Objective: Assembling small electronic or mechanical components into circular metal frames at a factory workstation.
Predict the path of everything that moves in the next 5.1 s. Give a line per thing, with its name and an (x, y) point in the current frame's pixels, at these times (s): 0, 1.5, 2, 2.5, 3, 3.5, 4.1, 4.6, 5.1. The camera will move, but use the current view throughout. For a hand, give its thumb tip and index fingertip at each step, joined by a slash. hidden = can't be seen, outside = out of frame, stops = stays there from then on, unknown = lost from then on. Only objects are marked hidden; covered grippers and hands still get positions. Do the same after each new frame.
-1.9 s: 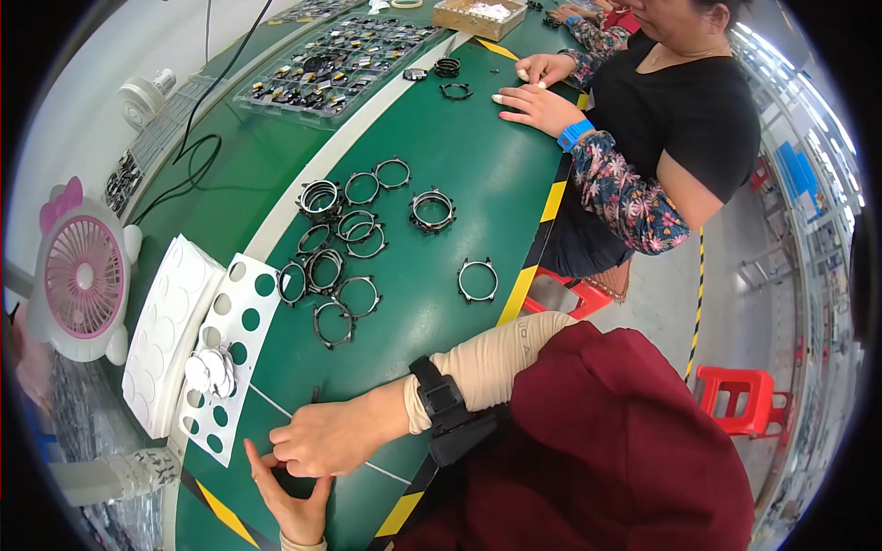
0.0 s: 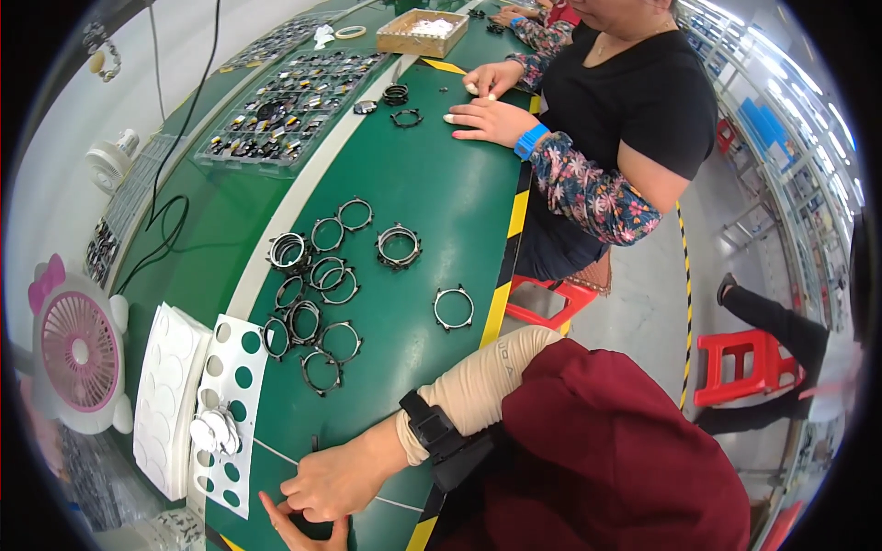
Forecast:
black metal watch case ring: hidden hidden (318, 504) (318, 504) (319, 504) (317, 502) (330, 495) (330, 495) (288, 493)
left hand: (339, 509)/(269, 489) (334, 524)/(267, 498) (350, 537)/(280, 518) outside/(268, 539) (286, 548)/(286, 540) (287, 541)/(283, 536) outside outside outside
right hand: (331, 509)/(325, 497) (330, 520)/(328, 510) (327, 534)/(324, 522) outside (309, 546)/(300, 544) (311, 537)/(303, 535) (255, 520)/(238, 522) outside outside

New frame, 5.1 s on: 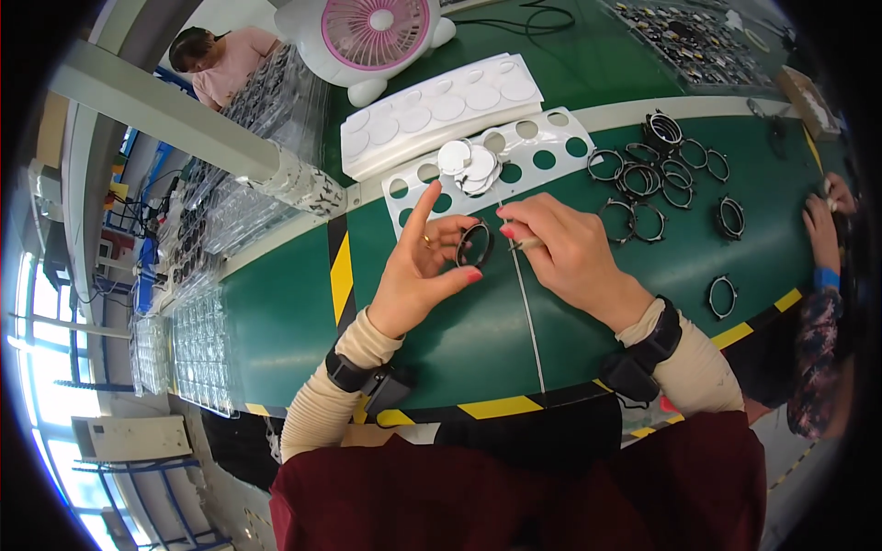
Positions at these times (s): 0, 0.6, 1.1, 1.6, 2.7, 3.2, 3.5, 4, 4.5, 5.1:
black metal watch case ring: (474, 247) (493, 234) (468, 245) (452, 253) (488, 220) (466, 263) (487, 274) (492, 276) (501, 289) (494, 277)
small wooden-handled pick tool: (524, 241) (545, 221) hidden hidden (623, 189) (555, 216) (502, 236) (476, 248) (474, 258) (487, 231)
left hand: (474, 271)/(446, 190) (466, 209)/(490, 175) (598, 225)/(587, 184) (543, 223)/(547, 202) (491, 184)/(480, 181) (534, 267)/(506, 193) (488, 290)/(475, 220) (472, 290)/(463, 226) (463, 309)/(473, 238) (458, 294)/(469, 219)
right hand: (517, 228)/(510, 214) (538, 211)/(529, 187) (640, 234)/(653, 203) (629, 277)/(645, 249) (616, 191)/(617, 182) (537, 215)/(542, 198) (481, 241)/(488, 227) (473, 248)/(463, 235) (463, 252)/(455, 239) (474, 226)/(470, 218)

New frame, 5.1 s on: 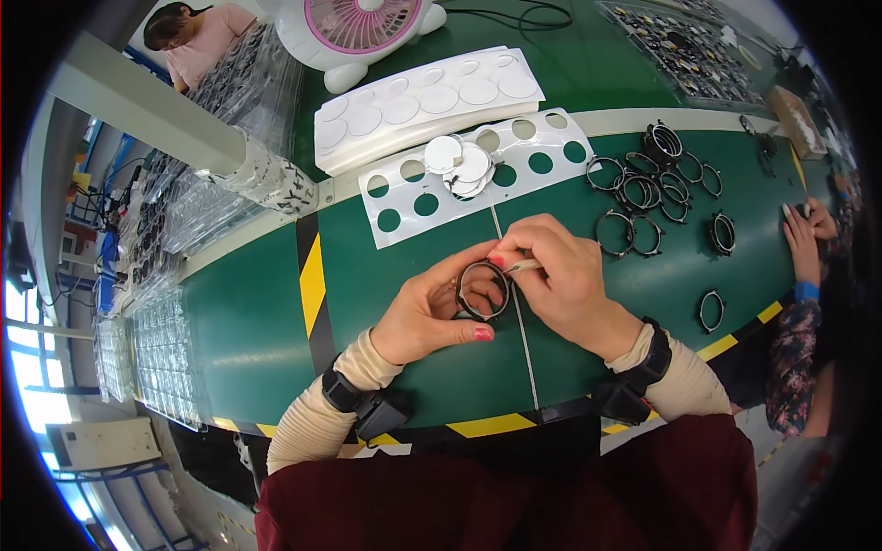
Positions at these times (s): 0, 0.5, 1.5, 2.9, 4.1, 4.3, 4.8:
black metal watch case ring: (482, 289) (488, 303) (463, 285) (456, 295) (454, 289) stops
small wooden-handled pick tool: (524, 264) (520, 188) (463, 286) (449, 295) (451, 296) (452, 300) (451, 291)
left hand: (486, 340)/(495, 244) (497, 341)/(491, 267) (462, 320)/(460, 234) (452, 319)/(454, 243) (459, 321)/(457, 234) (458, 323)/(460, 236) (461, 321)/(465, 248)
right hand: (505, 255)/(506, 248) (516, 193)/(520, 181) (474, 293)/(466, 282) (468, 298)/(456, 295) (477, 300)/(460, 292) (480, 304)/(461, 296) (477, 295)/(461, 285)

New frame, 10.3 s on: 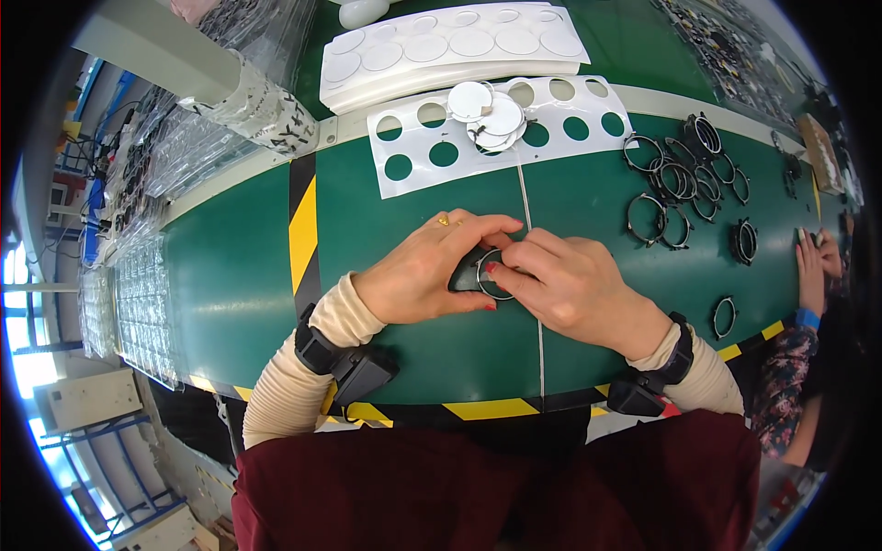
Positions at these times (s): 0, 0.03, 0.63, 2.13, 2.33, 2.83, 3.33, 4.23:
black metal watch case ring: (499, 274) (499, 274) (498, 267) (487, 261) (487, 269) (496, 270) (766, 255) (766, 255)
small wooden-handled pick tool: (488, 275) (488, 277) (489, 277) (521, 312) (508, 304) (481, 287) (520, 252) hidden
left hand: (483, 306)/(517, 225) (483, 306)/(518, 224) (486, 313)/(525, 211) (529, 362)/(562, 254) (519, 354)/(547, 239) (491, 326)/(514, 214) (508, 328)/(516, 222) (642, 243)/(635, 264)
right hand: (516, 281)/(499, 267) (516, 284)/(499, 270) (520, 290)/(502, 273) (554, 324)/(538, 312) (541, 319)/(524, 307) (515, 291)/(496, 280) (541, 264)/(536, 248) (750, 315)/(763, 302)

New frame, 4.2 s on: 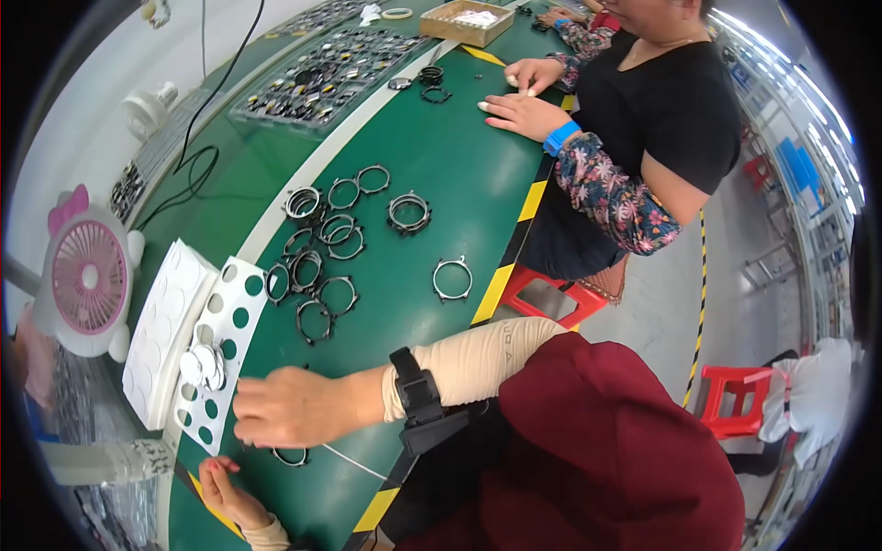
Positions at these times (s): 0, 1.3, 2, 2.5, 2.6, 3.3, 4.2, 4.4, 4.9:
small wooden-handled pick tool: hidden (352, 304) (251, 482) (265, 446) (267, 441) hidden (250, 432) (252, 424) (215, 454)
black metal watch case ring: (314, 321) (314, 321) (273, 460) (266, 453) (266, 449) (251, 457) (274, 459) (277, 457) (287, 457)
black metal watch case ring: (336, 296) (336, 296) (266, 422) (267, 422) (270, 419) (276, 437) hidden hidden hidden
left hand: (212, 461)/(228, 464) (201, 459)/(218, 463) (259, 498)/(214, 461) (281, 478)/(247, 454) (281, 474)/(250, 454) (243, 476)/(218, 460) (298, 493)/(261, 455) (308, 495)/(264, 450) (277, 506)/(206, 461)
right hand: (265, 441)/(260, 428) (347, 301)/(330, 288) (255, 469)/(241, 464) (275, 434)/(272, 428) (278, 430)/(275, 424) (267, 469)/(259, 461) (266, 444)/(250, 428) (265, 431)/(251, 417) (226, 454)/(210, 453)

